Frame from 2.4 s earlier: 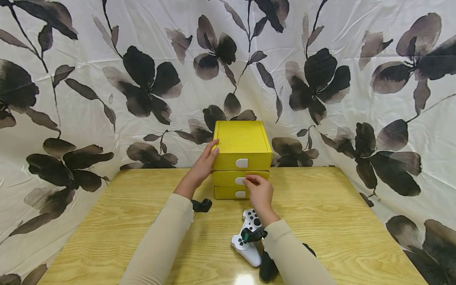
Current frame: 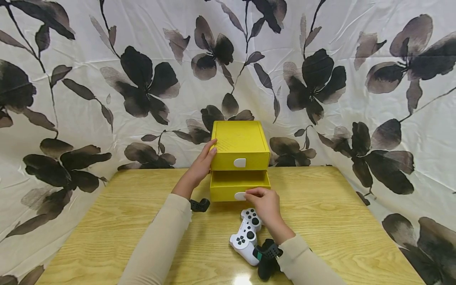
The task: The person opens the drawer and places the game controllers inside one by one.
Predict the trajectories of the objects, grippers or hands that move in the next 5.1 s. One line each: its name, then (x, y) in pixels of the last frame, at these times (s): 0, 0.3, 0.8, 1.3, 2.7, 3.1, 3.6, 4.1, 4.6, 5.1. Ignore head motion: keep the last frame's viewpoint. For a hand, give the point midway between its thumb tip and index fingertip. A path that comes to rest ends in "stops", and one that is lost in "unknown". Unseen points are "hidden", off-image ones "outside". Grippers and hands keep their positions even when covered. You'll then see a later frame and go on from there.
right hand: (237, 192) (238, 193) (239, 196) (241, 205) (240, 227) (238, 229) (237, 228) (233, 228) (229, 226) (231, 223)

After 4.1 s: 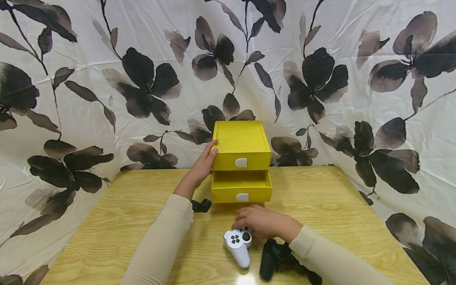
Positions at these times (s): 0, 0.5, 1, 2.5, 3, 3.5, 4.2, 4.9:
white game controller: (244, 234) (243, 230) (243, 226) (245, 190) (245, 178) (242, 172) stops
right hand: (235, 228) (231, 226) (233, 222) (236, 187) (235, 174) (234, 168) stops

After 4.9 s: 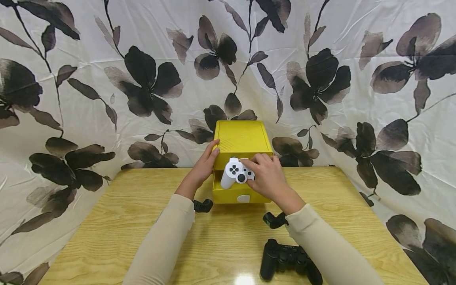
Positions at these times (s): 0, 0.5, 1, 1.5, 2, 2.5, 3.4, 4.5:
white game controller: (245, 173) (245, 175) (244, 180) (243, 181) (242, 182) stops
right hand: (237, 170) (236, 173) (236, 178) (236, 179) (234, 182) (233, 185) (233, 186) (235, 181)

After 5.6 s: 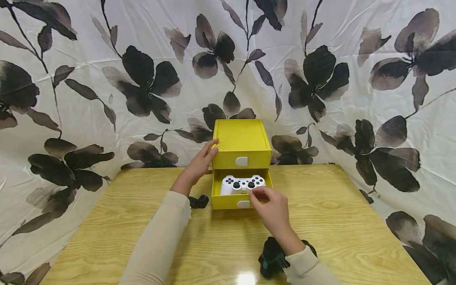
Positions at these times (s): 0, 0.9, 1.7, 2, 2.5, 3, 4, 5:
yellow drawer with white tab: (242, 200) (242, 200) (241, 196) (241, 191) (240, 183) (240, 179) stops
right hand: (243, 192) (240, 201) (238, 195) (239, 190) (239, 181) (237, 176) (237, 173) (239, 182)

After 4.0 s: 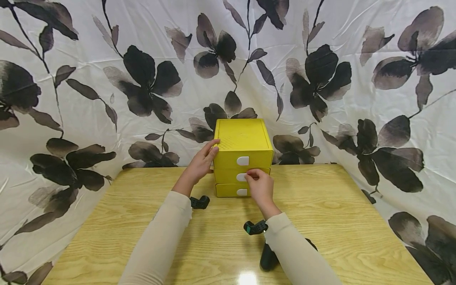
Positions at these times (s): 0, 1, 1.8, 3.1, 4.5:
yellow drawer with white tab: (242, 191) (242, 191) (241, 191) (240, 194) (240, 204)
right hand: (239, 173) (240, 181) (237, 186) (236, 191) (238, 203)

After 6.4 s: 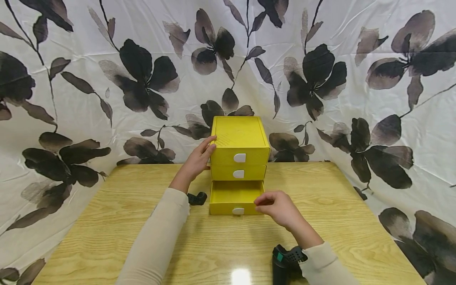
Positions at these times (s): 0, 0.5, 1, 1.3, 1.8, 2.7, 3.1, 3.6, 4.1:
black game controller: (290, 268) (290, 268) (290, 268) (290, 268) (290, 268) (296, 264) (294, 262) (289, 249) (284, 234)
right hand: (248, 205) (256, 214) (267, 231) (276, 240) (284, 253) (285, 264) (283, 261) (278, 250) (272, 235)

